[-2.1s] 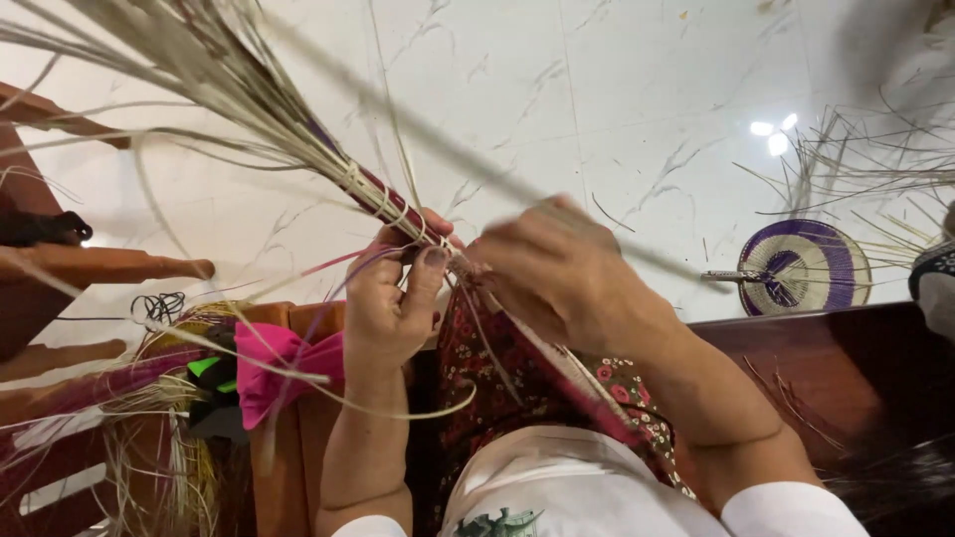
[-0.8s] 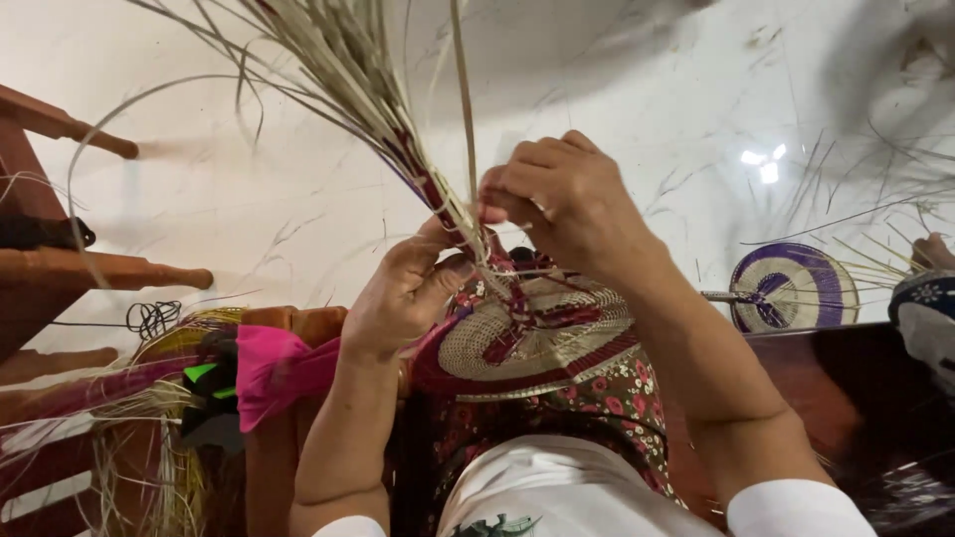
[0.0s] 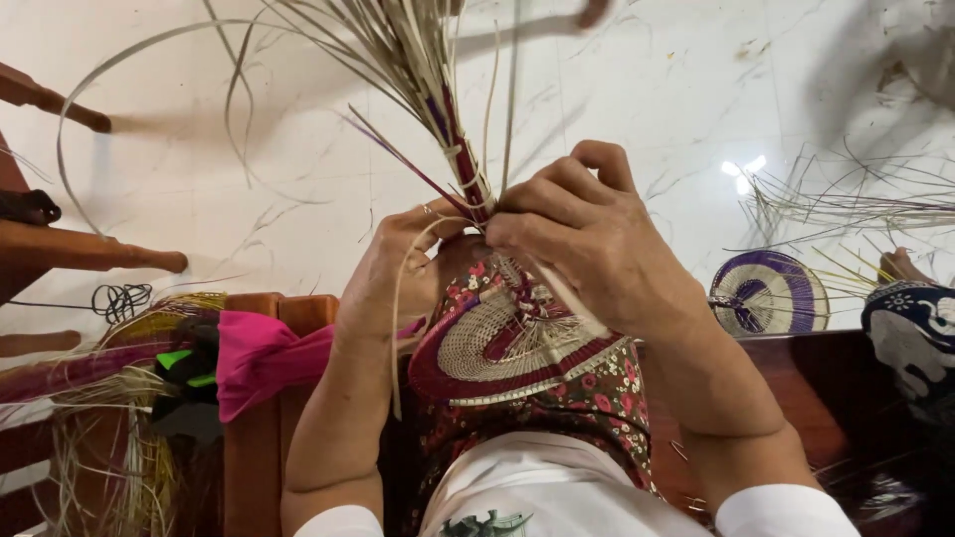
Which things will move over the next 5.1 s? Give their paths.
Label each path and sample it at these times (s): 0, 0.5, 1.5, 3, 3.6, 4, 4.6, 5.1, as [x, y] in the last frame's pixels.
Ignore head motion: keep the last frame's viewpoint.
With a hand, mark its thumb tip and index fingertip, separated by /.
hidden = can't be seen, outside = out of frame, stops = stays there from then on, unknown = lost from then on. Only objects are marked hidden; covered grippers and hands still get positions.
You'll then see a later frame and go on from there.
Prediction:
maroon and cream woven straw fan with unfinished handle: [480, 216] [494, 230] [506, 210] [507, 225] [508, 227] [503, 216] [519, 226] [499, 237]
left hand: [485, 247]/[497, 224] [477, 240]/[504, 236] [510, 253]/[516, 227] [502, 234]/[522, 214] [498, 230]/[521, 212] [501, 249]/[514, 221] [511, 239]/[526, 213] [501, 262]/[515, 232]
right hand: [486, 245]/[487, 232] [534, 207]/[511, 215] [499, 238]/[501, 222] [513, 281]/[505, 287] [522, 243]/[520, 246] [510, 244]/[514, 226] [547, 236]/[548, 221] [506, 273]/[499, 253]

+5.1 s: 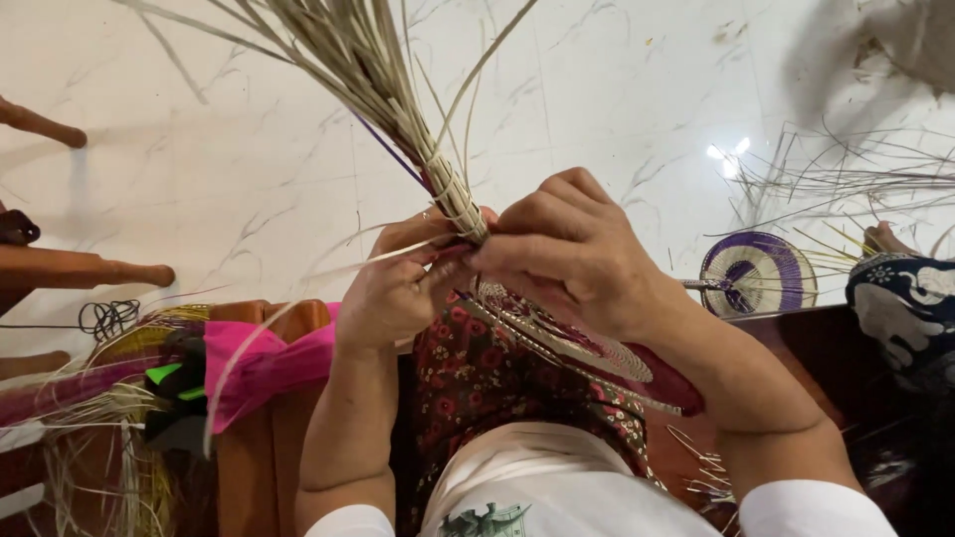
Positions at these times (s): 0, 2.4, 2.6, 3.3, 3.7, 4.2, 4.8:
maroon and cream woven straw fan with unfinished handle: [475, 233] [500, 254] [508, 255] [499, 248] stops
left hand: [480, 258]/[492, 227] [491, 255]/[516, 249] [500, 264]/[512, 255] [489, 254]/[501, 241] [496, 254]/[504, 236] [494, 255]/[500, 254] [506, 268]/[505, 239]

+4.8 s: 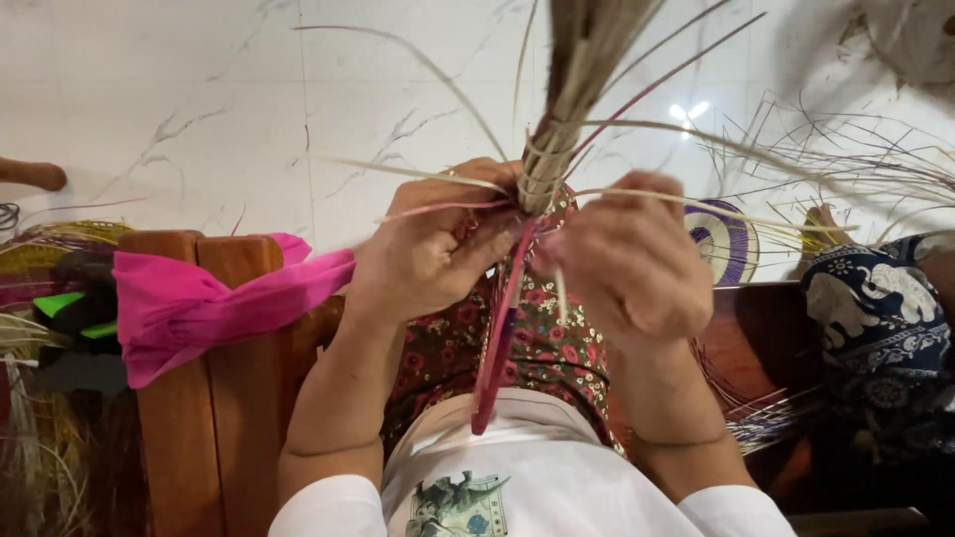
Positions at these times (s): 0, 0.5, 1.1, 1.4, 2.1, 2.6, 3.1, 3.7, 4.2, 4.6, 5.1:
maroon and cream woven straw fan with unfinished handle: [533, 206] [517, 205] [520, 173] [518, 170] [522, 166] [515, 176] [513, 179] [495, 211] [488, 203] [483, 187] [483, 174]
left hand: [525, 232]/[531, 196] [510, 216]/[520, 208] [519, 187]/[528, 170] [516, 189]/[519, 159] [515, 199]/[521, 193] [504, 197]/[520, 183] [504, 187]/[519, 174] [488, 226]/[507, 192] [484, 226]/[509, 188] [480, 196]/[498, 160] [480, 180]/[499, 164]
right hand: [547, 241]/[548, 250] [526, 274]/[525, 257] [593, 194]/[586, 196] [590, 192]/[584, 198] [545, 174]/[552, 165] [536, 196]/[538, 173] [505, 259]/[499, 254] [543, 230]/[543, 190] [509, 130]/[514, 93] [481, 218]/[511, 191] [514, 228]/[520, 210]

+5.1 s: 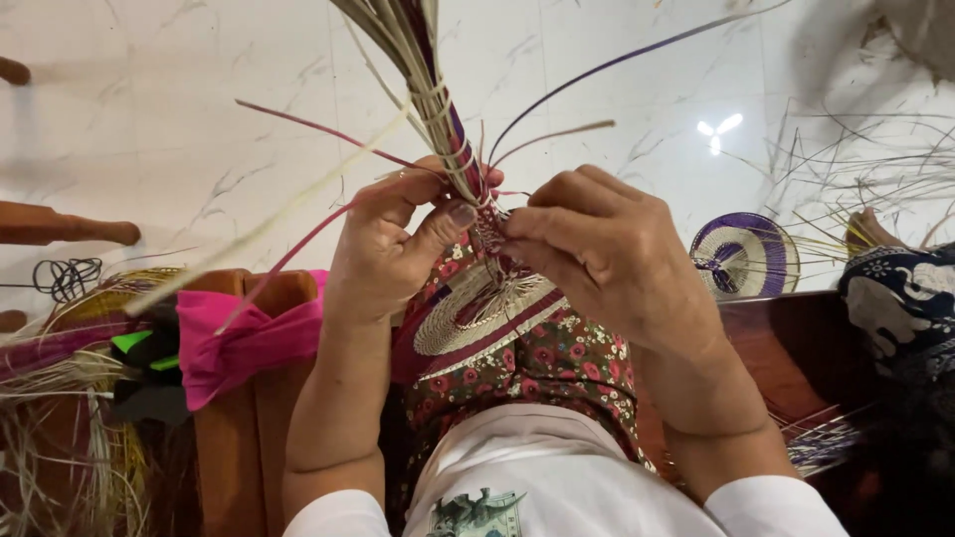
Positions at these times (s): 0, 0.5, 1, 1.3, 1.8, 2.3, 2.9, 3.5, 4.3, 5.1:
maroon and cream woven straw fan with unfinished handle: [476, 200] [476, 186] [485, 194] [491, 202] [494, 160] [507, 205] [495, 206] [505, 206] [510, 216] [512, 188]
left hand: [475, 206]/[491, 190] [472, 218]/[488, 213] [473, 217]/[489, 213] [485, 206]/[507, 190] [505, 202]/[508, 190] [493, 219]/[529, 193] [497, 223]/[512, 197] [491, 227]/[501, 224] [502, 215]/[523, 197] [507, 230]/[510, 212]
right hand: [507, 244]/[510, 228] [520, 242]/[483, 216] [492, 221]/[515, 174] [496, 251]/[497, 238] [546, 233]/[517, 170] [551, 214]/[552, 199] [512, 213]/[513, 198] [492, 256]/[498, 267] [511, 346]/[489, 333] [516, 198]/[507, 199]

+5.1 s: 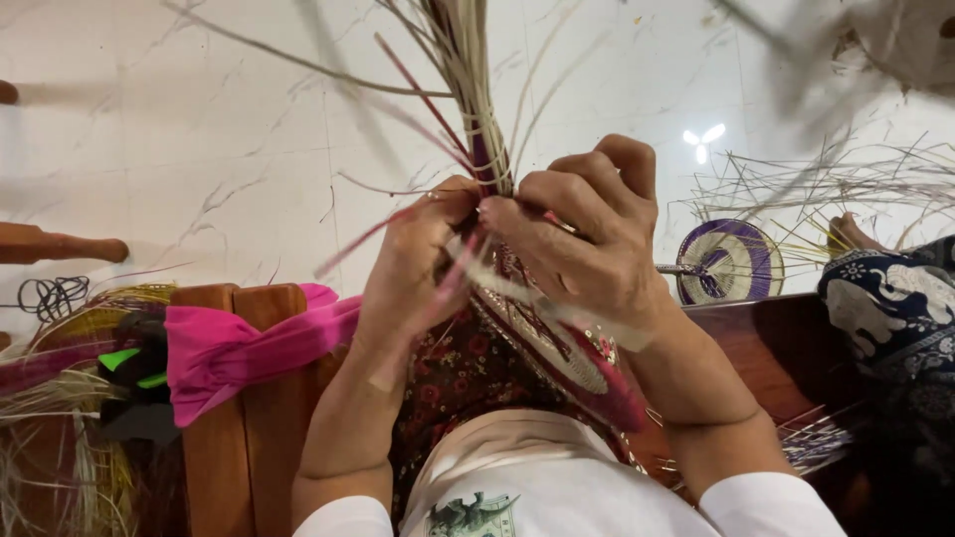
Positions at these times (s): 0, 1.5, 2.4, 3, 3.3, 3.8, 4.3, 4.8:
maroon and cream woven straw fan with unfinished handle: [495, 197] [437, 219] [413, 209] [423, 224] [415, 218] [424, 219] [467, 225] [466, 230]
left hand: [493, 237]/[495, 221] [426, 239]/[442, 204] [427, 240]/[431, 212] [426, 231]/[442, 209] [435, 250]/[436, 246] [433, 222]/[438, 232] [461, 231]/[479, 195] [464, 244]/[482, 216]
right hand: [498, 206]/[489, 206] [469, 235]/[472, 211] [419, 251]/[422, 206] [433, 270]/[425, 254] [418, 229]/[439, 203] [448, 270]/[434, 266] [525, 246]/[505, 196] [499, 191]/[498, 191]

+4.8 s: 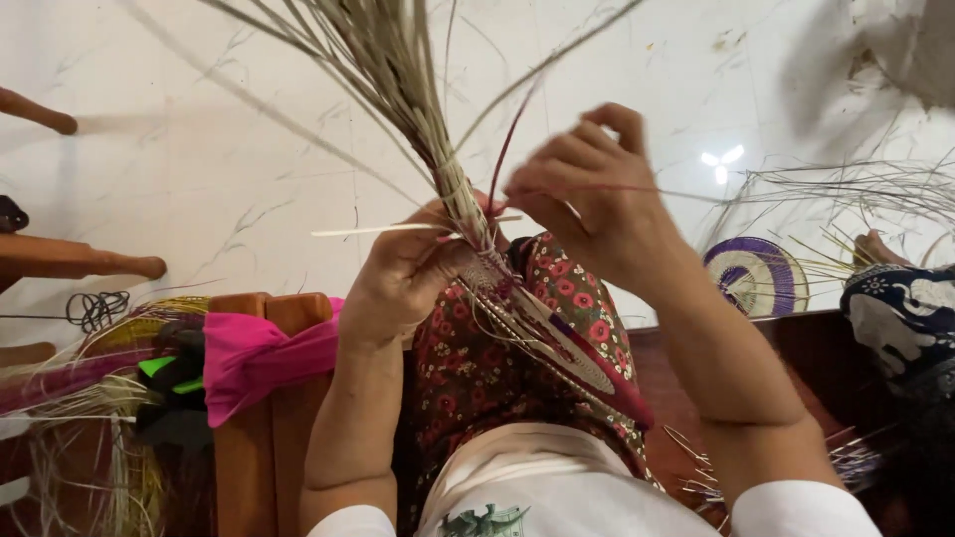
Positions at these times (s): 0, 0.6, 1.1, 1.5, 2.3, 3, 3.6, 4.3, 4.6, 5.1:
maroon and cream woven straw fan with unfinished handle: [477, 236] [445, 224] [443, 227] [435, 220] [431, 232] [424, 239] [430, 228] [447, 223] [460, 230] [454, 217]
left hand: [476, 249]/[493, 222] [446, 239]/[464, 217] [445, 245]/[459, 224] [454, 255]/[457, 243] [428, 240]/[444, 240] [431, 247]/[444, 248] [446, 259]/[442, 245] [435, 224]/[453, 190] [447, 241]/[470, 207] [457, 239]/[472, 224]
right hand: [508, 199]/[507, 199] [458, 254]/[448, 237] [450, 248]/[441, 247] [437, 244]/[450, 219] [456, 283]/[465, 283] [471, 282]/[453, 270] [445, 260]/[428, 259] [506, 241]/[503, 225] [513, 227]/[515, 221] [484, 217]/[472, 209]

